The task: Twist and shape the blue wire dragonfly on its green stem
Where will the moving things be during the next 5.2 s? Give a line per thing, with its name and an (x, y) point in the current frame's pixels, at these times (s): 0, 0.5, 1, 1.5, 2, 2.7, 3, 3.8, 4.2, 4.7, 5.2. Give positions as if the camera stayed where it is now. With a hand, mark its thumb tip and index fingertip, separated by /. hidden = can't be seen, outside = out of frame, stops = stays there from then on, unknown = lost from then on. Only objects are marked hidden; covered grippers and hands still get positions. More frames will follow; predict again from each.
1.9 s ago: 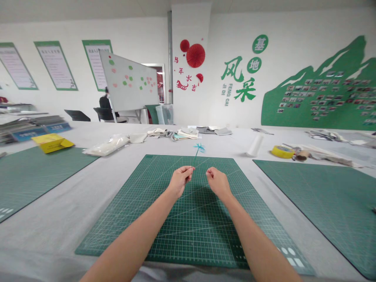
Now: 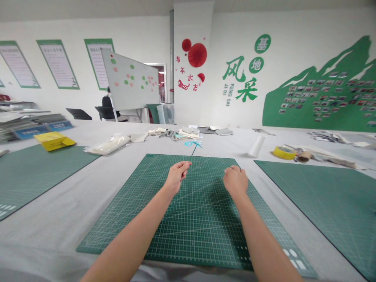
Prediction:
blue wire dragonfly on green stem: (194, 148) (206, 158) (204, 156) (205, 157) (205, 156) (210, 156) (214, 164) (215, 193) (223, 178) (208, 161) (211, 168)
left hand: (190, 165)/(191, 165) (200, 172)/(200, 174) (198, 171)/(199, 172) (197, 171)/(199, 172) (197, 170)/(199, 172) (197, 172)/(197, 168) (195, 173)/(196, 173) (197, 179)/(199, 183) (197, 174)/(198, 175) (190, 167)/(190, 167) (191, 170)/(194, 171)
right hand: (227, 171)/(225, 173) (197, 177)/(193, 173) (198, 173)/(201, 178) (203, 175)/(200, 175) (197, 175)/(194, 173) (200, 173)/(199, 176) (201, 174)/(198, 176) (208, 172)/(207, 173) (207, 172)/(207, 173) (197, 180)/(195, 182) (199, 177)/(194, 179)

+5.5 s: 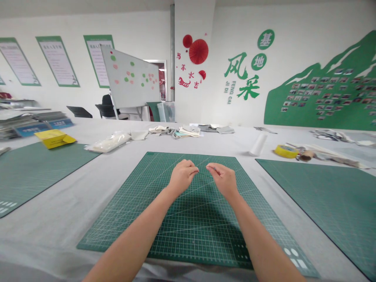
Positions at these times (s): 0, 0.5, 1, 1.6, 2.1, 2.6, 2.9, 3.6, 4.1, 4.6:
blue wire dragonfly on green stem: (216, 176) (223, 198) (221, 166) (212, 160) (210, 177) (224, 187) (218, 162) (206, 159) (211, 161) (211, 158)
left hand: (198, 171)/(200, 174) (201, 179)/(203, 182) (195, 167)/(196, 168) (190, 165)/(192, 165) (195, 169)/(197, 171) (197, 173)/(199, 175) (190, 166)/(191, 166) (183, 165)/(185, 166) (186, 165)/(188, 167) (187, 165)/(188, 167)
right hand: (209, 168)/(205, 168) (211, 169)/(210, 170) (204, 173)/(204, 174) (196, 180)/(194, 184) (206, 164)/(201, 165) (208, 162)/(207, 164) (199, 169)/(198, 172) (192, 180)/(188, 184) (194, 181)/(191, 184) (201, 177)/(199, 180)

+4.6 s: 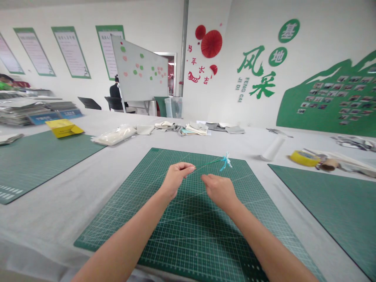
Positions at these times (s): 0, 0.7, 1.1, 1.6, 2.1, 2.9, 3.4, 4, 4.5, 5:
blue wire dragonfly on green stem: (222, 161) (225, 163) (214, 159) (221, 178) (229, 202) (221, 169) (217, 171) (222, 195) (233, 194) (217, 165)
left hand: (194, 168)/(195, 169) (198, 171)/(199, 172) (190, 165)/(190, 165) (197, 174)/(201, 177) (203, 183)/(207, 187) (193, 169)/(194, 169) (191, 169)/(194, 171) (200, 180)/(204, 183) (200, 177)/(202, 179) (190, 167)/(191, 168)
right hand: (208, 181)/(206, 184) (208, 179)/(206, 181) (200, 186)/(200, 191) (210, 178)/(204, 176) (216, 170)/(214, 171) (199, 186)/(200, 189) (200, 183)/(196, 188) (217, 169)/(212, 171) (210, 175)/(210, 176) (199, 187)/(198, 191)

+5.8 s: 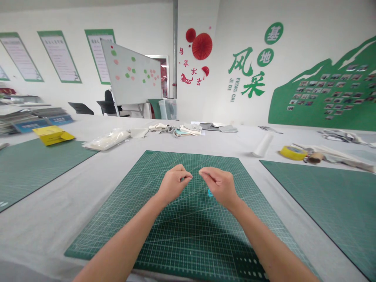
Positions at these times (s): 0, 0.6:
blue wire dragonfly on green stem: (210, 192) (227, 200)

